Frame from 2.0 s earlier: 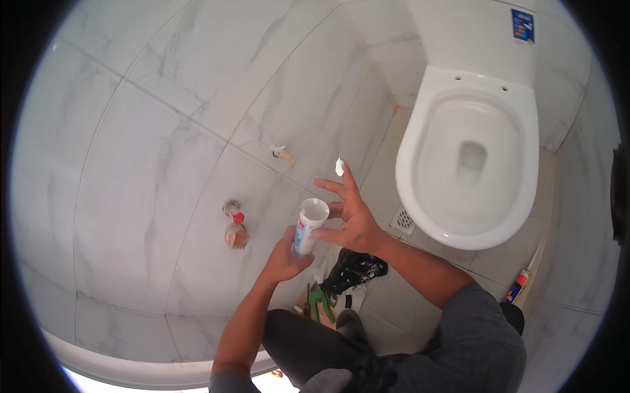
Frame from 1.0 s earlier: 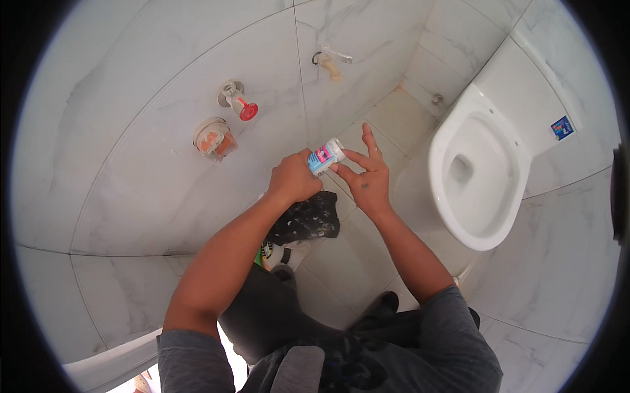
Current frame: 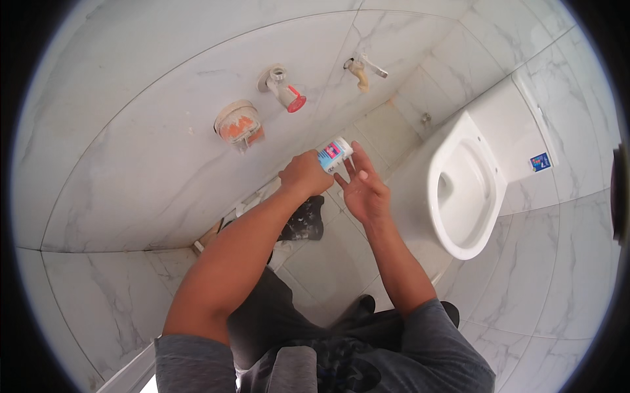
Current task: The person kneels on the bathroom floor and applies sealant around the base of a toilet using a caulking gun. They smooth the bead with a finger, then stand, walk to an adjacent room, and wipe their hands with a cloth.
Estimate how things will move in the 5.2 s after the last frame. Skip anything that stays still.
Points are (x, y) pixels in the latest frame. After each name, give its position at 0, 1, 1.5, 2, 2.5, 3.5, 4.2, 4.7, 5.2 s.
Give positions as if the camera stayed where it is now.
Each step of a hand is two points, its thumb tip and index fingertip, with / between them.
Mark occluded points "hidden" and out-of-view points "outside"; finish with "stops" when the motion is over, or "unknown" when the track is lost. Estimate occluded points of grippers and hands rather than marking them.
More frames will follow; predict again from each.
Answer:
white sealant cartridge with blue and pink label: (308, 171) (300, 169) (296, 169) (294, 166) (279, 199) (265, 214) (263, 215) (257, 212) (255, 211)
left hand: (322, 180)/(315, 165) (305, 176)/(300, 162) (300, 180)/(296, 162) (305, 176)/(299, 158) (287, 208)/(292, 193) (274, 219)/(277, 196) (270, 221)/(271, 195) (263, 222)/(266, 195) (260, 220)/(267, 199)
right hand: (363, 175)/(354, 145) (356, 218)/(362, 216) (375, 178)/(387, 173) (359, 174)/(367, 172) (306, 219)/(294, 202) (312, 212)/(301, 208) (354, 194)/(361, 187) (371, 172)/(387, 170) (364, 176)/(371, 175)

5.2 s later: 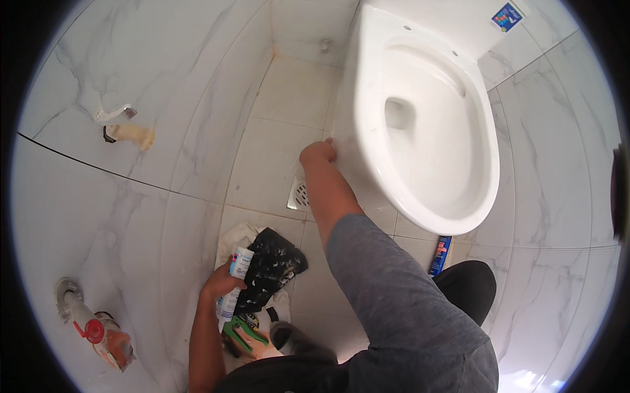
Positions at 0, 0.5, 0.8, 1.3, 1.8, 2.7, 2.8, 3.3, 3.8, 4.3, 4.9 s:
right hand: (311, 157)/(318, 149) (313, 170)/(319, 161) (313, 178)/(316, 170) (315, 183)/(316, 179) (316, 180)/(310, 173) (291, 265)/(267, 251) (290, 264)/(272, 252) (325, 154)/(326, 134) (338, 147)/(336, 134) (305, 172)/(308, 159) (314, 166)/(333, 142)

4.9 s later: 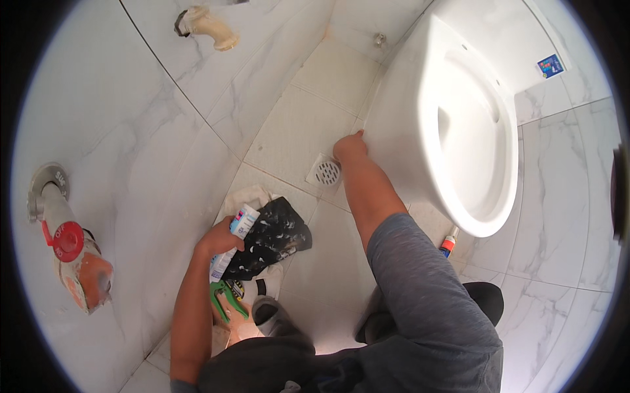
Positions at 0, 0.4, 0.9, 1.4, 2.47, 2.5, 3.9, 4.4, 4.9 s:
white sealant cartridge with blue and pink label: (232, 240) (231, 239) (231, 238) (231, 239) (229, 238) (229, 238) (231, 225) (240, 229) (244, 229)
left hand: (241, 249)/(235, 220) (240, 249)/(233, 221) (240, 248)/(233, 221) (239, 247)/(234, 221) (237, 246)/(234, 226) (237, 246)/(235, 226) (248, 228)/(235, 209) (254, 231)/(241, 212) (262, 226)/(247, 214)
right hand: (340, 148)/(363, 130) (335, 158)/(344, 149) (337, 177)/(346, 162) (340, 192)/(346, 171) (360, 228)/(360, 215) (361, 230)/(363, 216) (270, 247)/(258, 196) (280, 238)/(273, 189) (265, 235)/(276, 183)

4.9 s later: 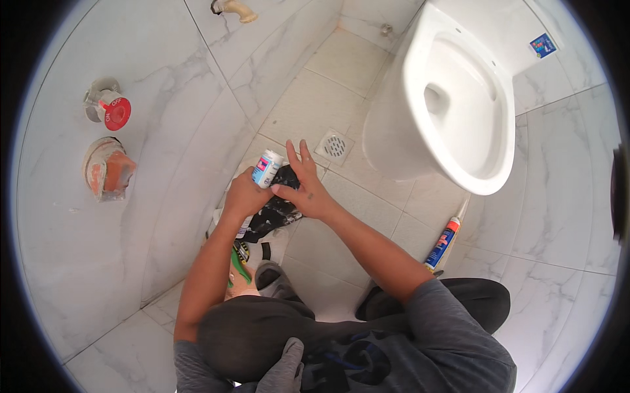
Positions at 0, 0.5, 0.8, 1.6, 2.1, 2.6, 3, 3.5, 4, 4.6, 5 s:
white sealant cartridge with blue and pink label: (255, 189) (249, 194) (249, 195) (248, 199) (248, 199) (252, 199) (252, 198) (252, 199) (248, 200) (249, 201) (255, 198)
left hand: (272, 186)/(259, 176) (260, 187)/(251, 179) (260, 190)/(249, 183) (259, 196)/(249, 187) (259, 197)/(249, 190) (263, 198)/(254, 190) (263, 198)/(255, 191) (263, 199)/(253, 191) (259, 200)/(252, 192) (261, 199)/(253, 193) (269, 199)/(258, 192)
right hand: (274, 189)/(287, 145) (311, 180)/(307, 173) (370, 181)/(367, 153) (360, 165)/(366, 140) (362, 165)/(367, 140) (367, 173)/(367, 148) (372, 181)/(369, 154) (383, 189)/(372, 160) (389, 199)/(378, 166) (404, 205)/(389, 175) (424, 223)/(419, 212)

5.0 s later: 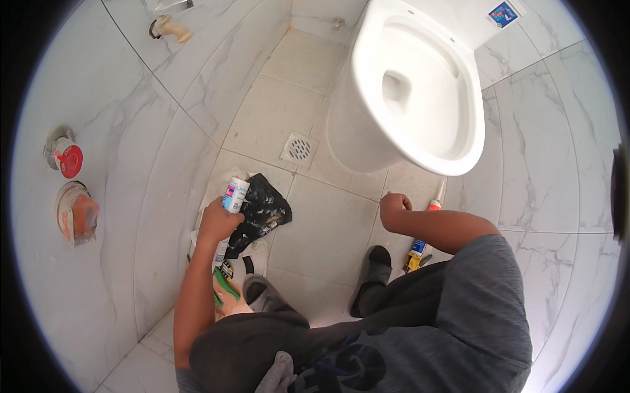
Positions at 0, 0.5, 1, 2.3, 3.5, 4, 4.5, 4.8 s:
white sealant cartridge with blue and pink label: (226, 216) (231, 211) (225, 210) (202, 214) (181, 244) (198, 242) (200, 243) (203, 242)
left hand: (239, 215)/(229, 209) (250, 209)/(242, 200) (241, 207)/(229, 197) (219, 211)/(210, 199) (193, 257)/(186, 229) (210, 258)/(205, 228) (215, 257)/(208, 231) (216, 257)/(211, 231)
right hand: (401, 214)/(394, 202) (264, 205)/(252, 162) (260, 213)/(244, 179) (408, 194)/(405, 170) (393, 147)/(398, 126) (387, 169)/(397, 148) (379, 177)/(390, 156) (367, 184)/(385, 164)

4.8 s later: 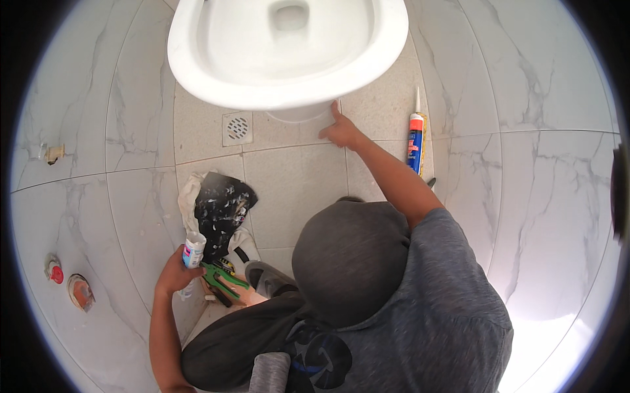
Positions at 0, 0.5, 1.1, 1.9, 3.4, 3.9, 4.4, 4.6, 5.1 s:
right hand: (323, 138)/(339, 106) (306, 142)/(331, 111) (279, 141)/(317, 118) (322, 119)/(337, 100) (291, 134)/(324, 109) (259, 171)/(249, 158) (267, 179)/(252, 169) (322, 135)/(296, 123) (331, 116)/(307, 116)

